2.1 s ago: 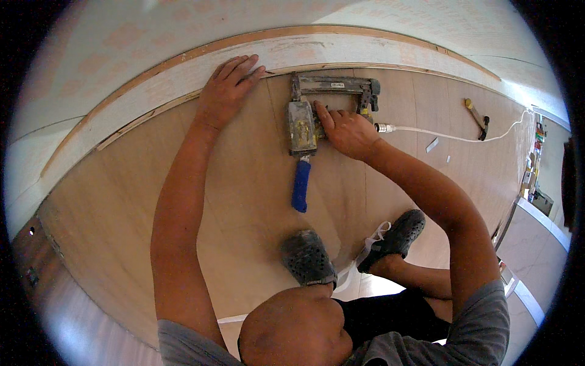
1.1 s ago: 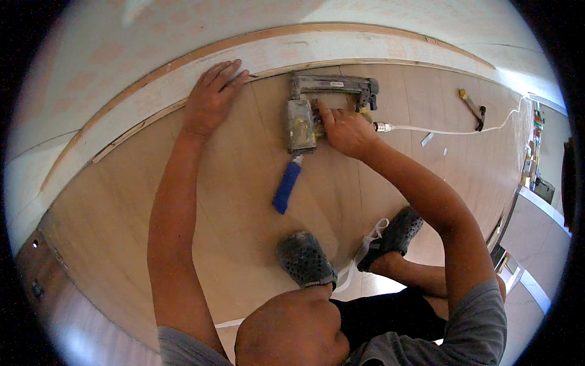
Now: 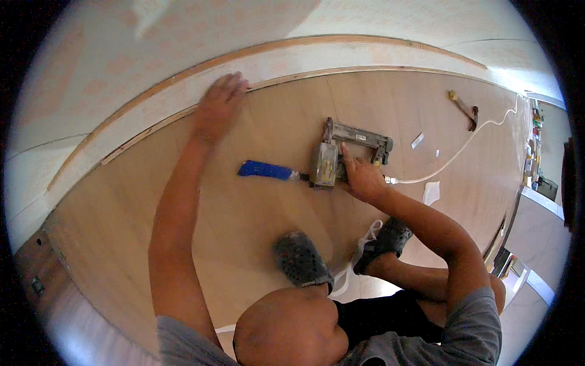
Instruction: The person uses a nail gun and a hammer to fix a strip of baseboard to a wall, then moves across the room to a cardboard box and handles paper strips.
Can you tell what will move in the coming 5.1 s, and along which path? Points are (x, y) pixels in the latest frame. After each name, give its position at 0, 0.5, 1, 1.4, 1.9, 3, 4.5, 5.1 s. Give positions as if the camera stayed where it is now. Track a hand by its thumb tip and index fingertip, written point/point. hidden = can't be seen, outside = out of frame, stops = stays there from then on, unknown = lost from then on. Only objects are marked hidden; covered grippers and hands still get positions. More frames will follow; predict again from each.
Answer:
grey pneumatic nail gun: (346, 156) (356, 147) stops
claw hammer with wooden handle: (464, 109) (464, 109) (464, 109) (469, 115) (470, 124) (224, 204) (145, 174) (164, 191)
left hand: (239, 100)/(243, 82) (278, 100)/(279, 80) (170, 176)/(162, 166) (188, 303)/(181, 302) (128, 207)/(131, 208) (118, 156)/(111, 155) stops
right hand: (344, 183)/(347, 143) (435, 182)/(430, 155) (454, 126)/(458, 122) (460, 109)/(464, 108) (457, 126)/(456, 130) (232, 220)/(239, 204) (152, 182)/(156, 163) (172, 199)/(174, 180)

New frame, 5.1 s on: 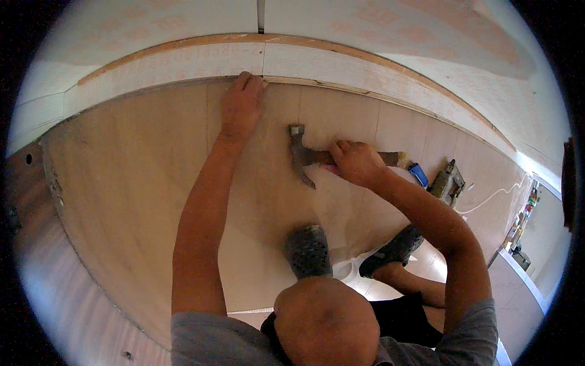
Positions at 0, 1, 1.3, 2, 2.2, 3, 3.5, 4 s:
claw hammer with wooden handle: (329, 157) (328, 155) (327, 146) (329, 125) (328, 130) (326, 122) (323, 135) (326, 125)
left hand: (260, 87)/(259, 82) (265, 86)/(264, 77) (262, 88)/(268, 73) (266, 85)/(257, 82) stops
right hand: (327, 167)/(336, 150) (326, 165)/(335, 148) (327, 155)/(336, 137) (325, 135)/(337, 121) (323, 139)/(335, 125) (319, 131)/(333, 118) stops

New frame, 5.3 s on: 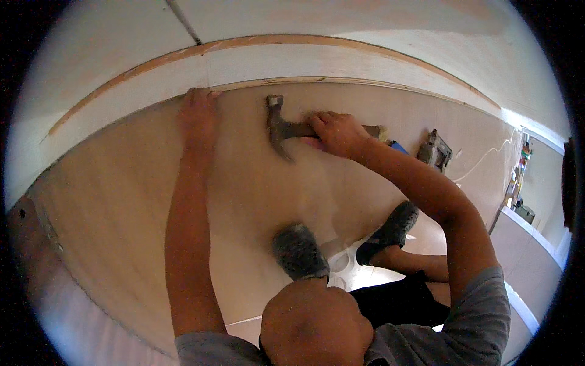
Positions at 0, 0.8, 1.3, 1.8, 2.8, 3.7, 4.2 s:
grey pneumatic nail gun: (434, 152) (434, 152) (434, 152) (434, 152) (413, 151) (288, 123) (285, 125)
claw hammer with wooden handle: (311, 131) (305, 134) (305, 134) (297, 179) (320, 197) stops
blue utility knife: (397, 147) (397, 147) (395, 149) (413, 161) stops
left hand: (211, 95)/(202, 93) (214, 97)/(209, 86) (200, 105)/(205, 87) (198, 105)/(201, 90) (207, 97)/(210, 82) (229, 90)/(233, 76) (229, 92)/(232, 78)
right hand: (306, 136)/(311, 119) (319, 107)/(325, 74) (390, 151)/(392, 132) (318, 190)/(309, 174) (407, 170)/(415, 139) (292, 149)/(282, 118) (289, 146)/(283, 120)

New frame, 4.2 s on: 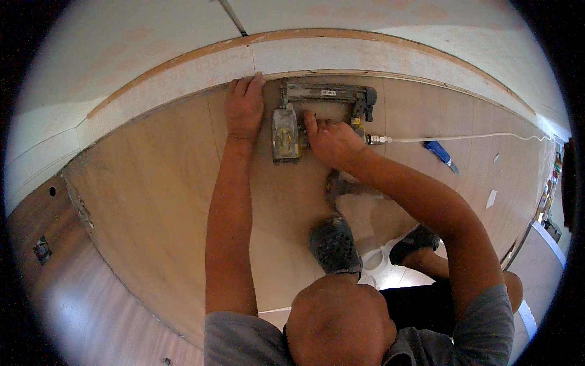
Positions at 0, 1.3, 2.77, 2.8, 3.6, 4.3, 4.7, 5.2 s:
grey pneumatic nail gun: (314, 116) (324, 115) (407, 110) (407, 111) (404, 110) (406, 112) (403, 113) (400, 120)
left hand: (259, 88)/(261, 76) (249, 85)/(247, 76) (352, 78)/(364, 62) (352, 79)/(364, 63) (353, 77)/(365, 66) (338, 79)/(353, 65) (328, 81)/(340, 69) (292, 94)/(305, 80)
right hand: (319, 137)/(312, 112) (330, 135)/(325, 111) (407, 129)/(402, 102) (406, 129)/(401, 102) (404, 127)/(400, 105) (408, 126)/(405, 105) (403, 131)/(401, 108) (400, 135)/(397, 115)

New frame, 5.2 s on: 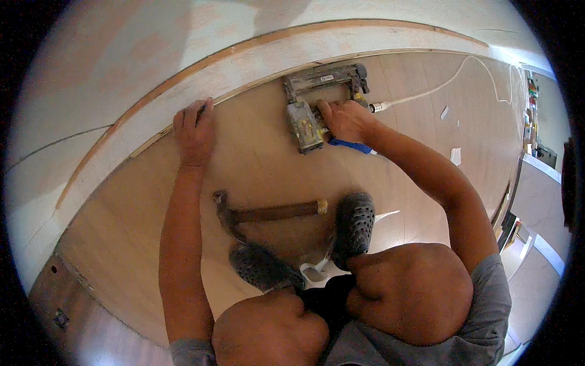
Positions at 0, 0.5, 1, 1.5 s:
left hand: (205, 117)/(211, 100) (189, 128)/(194, 112) (180, 137)/(182, 122) (173, 143)/(177, 129)

